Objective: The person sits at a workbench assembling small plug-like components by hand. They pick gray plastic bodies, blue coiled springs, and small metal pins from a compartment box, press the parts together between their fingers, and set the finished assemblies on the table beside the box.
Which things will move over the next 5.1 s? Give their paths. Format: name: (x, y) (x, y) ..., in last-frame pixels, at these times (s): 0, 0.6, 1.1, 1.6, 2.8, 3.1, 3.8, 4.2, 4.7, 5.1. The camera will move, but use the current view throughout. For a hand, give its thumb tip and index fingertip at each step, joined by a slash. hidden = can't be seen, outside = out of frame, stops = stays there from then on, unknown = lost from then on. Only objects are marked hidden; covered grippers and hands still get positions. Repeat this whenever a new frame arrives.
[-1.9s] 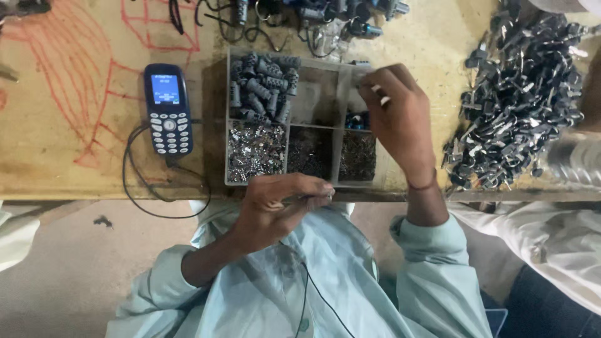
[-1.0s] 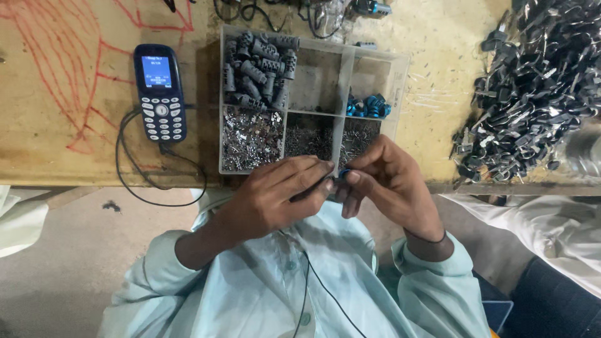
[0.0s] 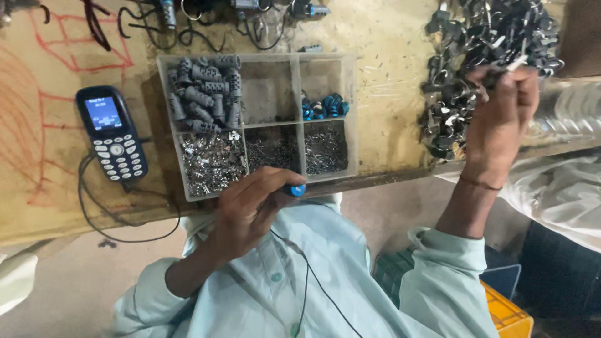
bunch of black-headed keys: (498, 77) (338, 200) (340, 197) hidden (393, 122) stops
gray lock cylinder: (288, 191) hidden hidden hidden (389, 84) stops
left hand: (290, 195)/(295, 180) (295, 209)/(301, 189) (291, 214)/(302, 190) (297, 211)/(295, 198) (228, 181)/(220, 178) (223, 184)/(210, 184) (274, 182)/(274, 171) (273, 178)/(273, 167) (265, 178)/(269, 168) (267, 175)/(269, 165)
right hand: (495, 80)/(495, 79) (341, 215)/(294, 184) (345, 218)/(304, 186) (332, 215)/(299, 178) (287, 180)/(284, 167) (286, 175)/(284, 164) (295, 171)/(293, 171) (290, 170)/(288, 165) (294, 165)/(293, 158) (294, 162)/(292, 161)

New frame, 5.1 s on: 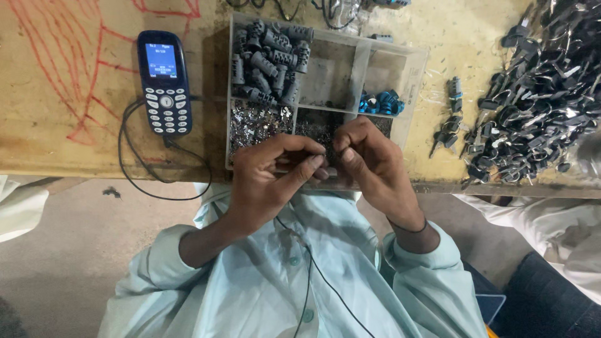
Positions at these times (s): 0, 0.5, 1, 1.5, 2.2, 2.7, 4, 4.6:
left hand: (315, 160)/(318, 149) (317, 166)/(321, 154) (319, 174)/(319, 165) (316, 170)/(315, 162) (322, 180)/(323, 171) (314, 190)/(320, 184) (319, 183)/(309, 182) (318, 181)/(306, 180)
right hand: (345, 152)/(342, 150) (331, 161)/(331, 161) (338, 168)/(329, 152) (374, 157)/(379, 144) (337, 182)/(344, 172) (332, 185)/(338, 156) (347, 175)/(331, 163) (346, 173)/(333, 165)

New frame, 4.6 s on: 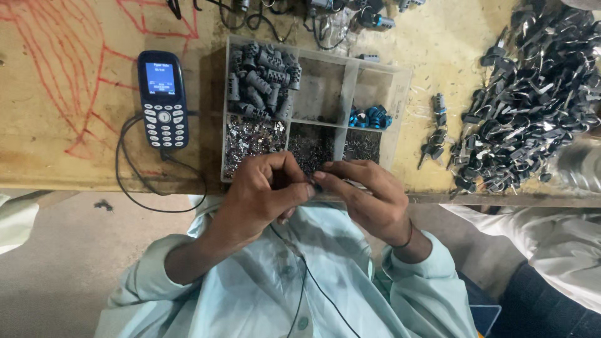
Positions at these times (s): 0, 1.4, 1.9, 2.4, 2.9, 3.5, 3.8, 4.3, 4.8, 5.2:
bunch of black-headed keys: (434, 144) (434, 144) (434, 144) (434, 144) (434, 144) (434, 144) (434, 147) (420, 145) (486, 153) (445, 217)
gray lock cylinder: (439, 105) (439, 105) (439, 105) (439, 105) (439, 105) (439, 105) (439, 105) (432, 103) (435, 168) (438, 254)
gray lock cylinder: (316, 182) (318, 192) (317, 193) (330, 184) (323, 184) (313, 184) (312, 182) (314, 182) (309, 185) (321, 191)
blue lock cap: hidden hidden (375, 108) (343, 188) (336, 187) (327, 187) (328, 186) (329, 186) (325, 188) (335, 196)
left hand: (309, 192)/(297, 191) (317, 197)/(320, 186) (316, 199)/(319, 189) (314, 209)/(329, 193) (316, 199)/(326, 179) (318, 194)/(328, 176) (320, 188)/(331, 174) (318, 194)/(328, 177) (318, 193)/(326, 178) (323, 200)/(338, 181)
right hand: (336, 185)/(322, 177) (375, 98)/(373, 93) (384, 110)/(381, 102) (355, 195)/(346, 183) (327, 195)/(333, 179) (455, 143)/(463, 137) (444, 152)/(456, 133) (433, 149)/(441, 139) (513, 159)/(509, 144) (485, 201)/(473, 194)

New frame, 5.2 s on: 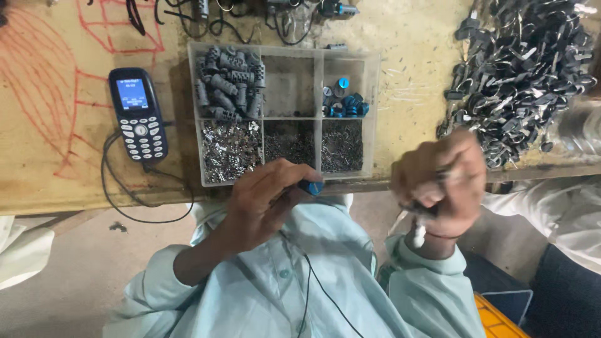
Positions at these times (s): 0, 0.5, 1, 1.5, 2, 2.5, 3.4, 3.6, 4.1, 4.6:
bunch of black-headed keys: (427, 195) (418, 164) (412, 144) stops
gray lock cylinder: (418, 233) (412, 164) (407, 119) stops
gray lock cylinder: (305, 186) (314, 191) (431, 144) stops
left hand: (305, 193)/(314, 172) (307, 198)/(307, 178) (243, 167)/(239, 164) (242, 165)/(231, 160) (281, 175)/(286, 161) (296, 184)/(301, 170) (288, 173)/(289, 166) (292, 173)/(291, 165) (299, 170)/(305, 166) (297, 182)/(301, 174)
right hand: (459, 172)/(447, 167) (330, 194)/(308, 159) (324, 148)/(322, 139) (292, 157)/(295, 148) (311, 169)/(312, 164) (313, 185)/(314, 171) (332, 161)/(336, 152) (354, 155)/(353, 147) (310, 179)/(320, 169) (314, 182)/(323, 175)

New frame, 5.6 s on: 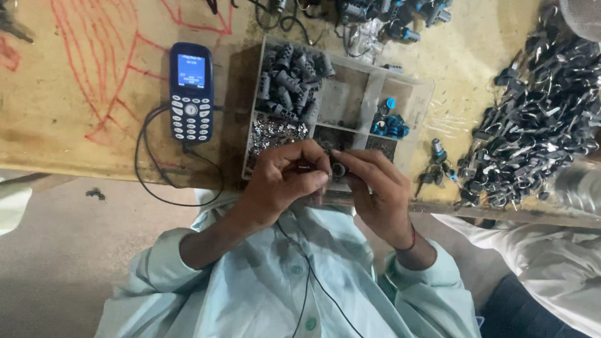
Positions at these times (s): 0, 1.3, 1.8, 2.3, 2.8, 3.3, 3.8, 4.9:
bunch of black-headed keys: (435, 171) (435, 171) (435, 171) (435, 171) (435, 171) (450, 182) hidden (432, 152)
gray lock cylinder: (438, 149) (438, 149) (438, 149) (438, 149) (438, 149) (440, 162) hidden hidden
gray lock cylinder: (338, 170) (333, 191) (341, 185) (344, 193) (334, 205) (347, 204) (350, 209) hidden
blue lock cap: (390, 102) (390, 102) (368, 178) (354, 195) (343, 206) (359, 205) (359, 210) hidden
left hand: (323, 177)/(325, 175) (334, 195)/(337, 187) (324, 204)/(341, 192) (335, 207)/(337, 205) (328, 210)/(341, 196) (351, 208)/(361, 193) (334, 215)/(358, 195) (270, 173)/(266, 166)
right hand: (351, 177)/(342, 160) (371, 164)/(364, 154) (378, 173)/(378, 163) (357, 199)/(360, 191) (352, 214)/(354, 190) (455, 191)/(470, 179) (374, 221)/(369, 218) (379, 171)/(381, 165)

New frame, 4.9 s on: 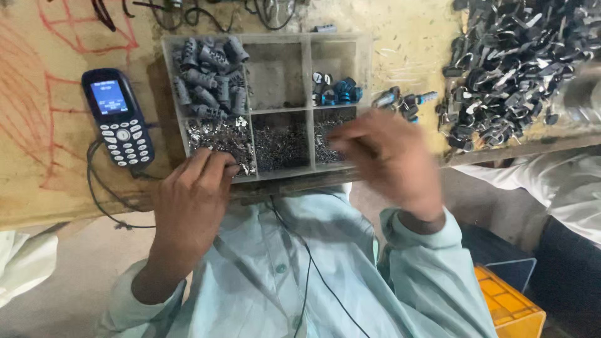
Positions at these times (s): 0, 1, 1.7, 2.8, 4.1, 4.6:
left hand: (234, 172)/(227, 166) (238, 170)/(240, 159) (292, 184)/(290, 176) (289, 163)/(295, 157) (280, 180)/(281, 173) (284, 173)/(287, 169)
right hand: (334, 141)/(332, 135) (301, 162)/(302, 155) (303, 179)/(305, 153) (308, 163)/(309, 152) (297, 180)/(294, 169) (281, 70)/(269, 48)

